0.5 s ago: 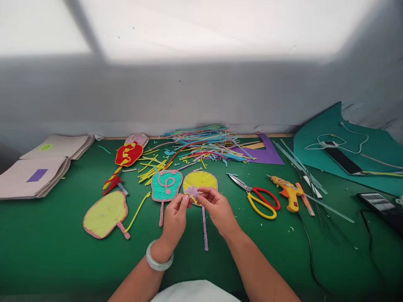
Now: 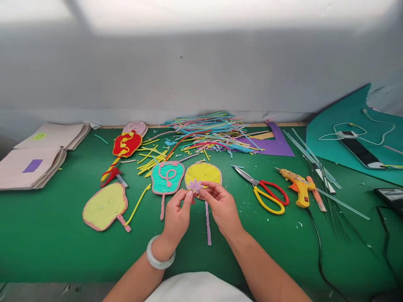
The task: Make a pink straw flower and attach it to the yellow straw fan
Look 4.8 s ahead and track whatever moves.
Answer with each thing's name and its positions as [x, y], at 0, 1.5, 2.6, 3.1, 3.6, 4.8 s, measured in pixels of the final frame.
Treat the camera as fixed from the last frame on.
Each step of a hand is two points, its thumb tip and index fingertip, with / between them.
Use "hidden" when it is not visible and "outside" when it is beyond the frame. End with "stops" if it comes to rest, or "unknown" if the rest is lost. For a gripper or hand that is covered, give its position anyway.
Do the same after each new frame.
left hand: [191, 192]/[194, 204] [198, 195]/[202, 205] [198, 194]/[201, 205] [202, 195]/[200, 194] [201, 194]/[198, 196] unknown
right hand: [200, 190]/[200, 184] [201, 190]/[203, 188] [199, 190]/[203, 188] [201, 189]/[205, 187] [199, 189]/[203, 188] [240, 171]/[231, 173]

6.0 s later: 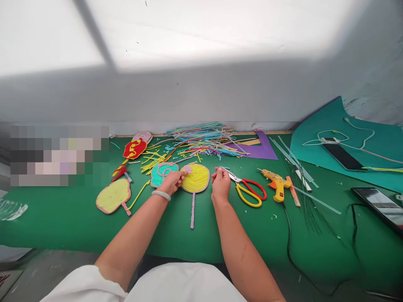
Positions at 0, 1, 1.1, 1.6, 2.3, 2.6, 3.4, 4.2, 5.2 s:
right hand: [220, 167]/[215, 169] [187, 175]/[189, 180] [187, 175]/[189, 180] [190, 174]/[190, 179] [184, 178]/[186, 182] stops

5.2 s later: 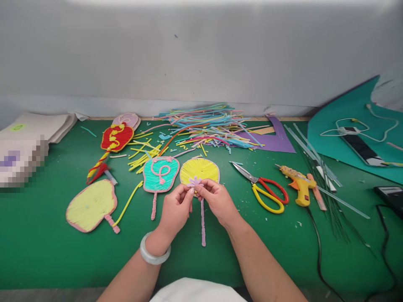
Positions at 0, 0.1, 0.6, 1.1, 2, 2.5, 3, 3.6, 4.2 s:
left hand: [194, 189]/[194, 196] [194, 189]/[194, 196] [194, 186]/[193, 190] [193, 188]/[191, 190] [189, 184]/[185, 184] [194, 185]/[191, 183] [186, 182]/[185, 182] [183, 181]/[181, 180] [190, 184]/[189, 184]
right hand: [194, 186]/[194, 187] [193, 186]/[193, 188] [195, 185]/[197, 190] [191, 195]/[191, 197] [189, 191]/[193, 192] [199, 181]/[201, 181] [199, 181]/[201, 180] [195, 183]/[200, 180] [196, 184]/[200, 182]

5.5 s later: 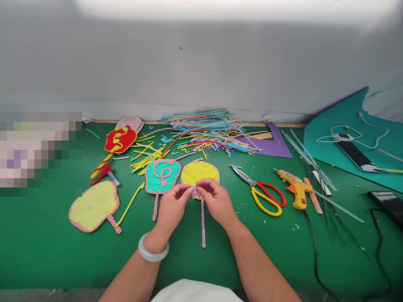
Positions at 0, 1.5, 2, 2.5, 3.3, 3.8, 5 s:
pink straw flower: [195, 192] [195, 191] [195, 189] [196, 187] [207, 189] [230, 216] [229, 214]
left hand: [195, 188]/[193, 189] [193, 187]/[190, 187] [194, 186]/[190, 185] [193, 183]/[190, 183] [205, 185]/[203, 191] [229, 208]/[229, 215] [220, 216]/[231, 212]
right hand: [197, 188]/[196, 186] [203, 180]/[195, 187] [216, 173]/[204, 181] [232, 175]/[225, 176] [317, 186]/[317, 187] [243, 214]/[239, 210] [234, 216]/[227, 210]

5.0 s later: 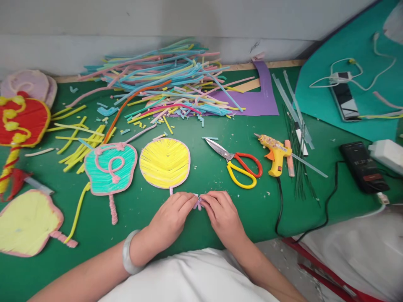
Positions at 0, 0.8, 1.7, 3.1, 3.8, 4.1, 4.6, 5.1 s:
pink straw flower: [199, 202] [185, 201] [179, 201] [186, 200] [188, 201] stops
round yellow straw fan with lilac handle: [165, 163] [164, 163] [146, 159] stops
yellow hot glue gun: [276, 151] [276, 151] [276, 151] [276, 151] [276, 151] [277, 150] [283, 157] [237, 195]
left hand: [188, 208]/[201, 201] [176, 202]/[180, 180] [170, 225]/[177, 210] [185, 225]/[187, 204] [182, 222]/[187, 203] [182, 222]/[188, 207] [181, 224]/[186, 208] [183, 229]/[186, 208]
right hand: [204, 203]/[198, 197] [194, 199]/[188, 192] [190, 198]/[188, 192] [192, 202]/[183, 194] [260, 169]/[258, 163] [271, 158]/[280, 160] [277, 168]/[286, 165] [222, 201]/[219, 204]

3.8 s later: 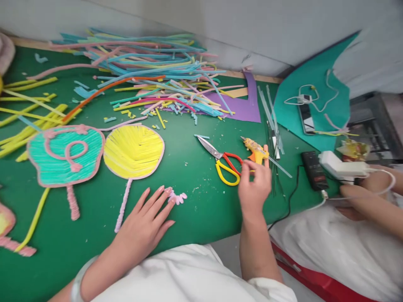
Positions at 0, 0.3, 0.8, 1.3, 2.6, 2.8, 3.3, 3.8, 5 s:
yellow hot glue gun: [256, 152] [257, 152] [265, 158] [227, 190] [203, 199] [204, 199] [206, 202] stops
left hand: [170, 218]/[176, 200] [171, 219]/[177, 203] [169, 221]/[175, 204] [171, 226]/[175, 205] stops
right hand: [245, 168]/[243, 163] [252, 159]/[258, 162] [260, 168]/[265, 166] [212, 197]/[207, 200] [196, 204]/[198, 217] [196, 205]/[199, 219] [198, 208]/[202, 222] stops

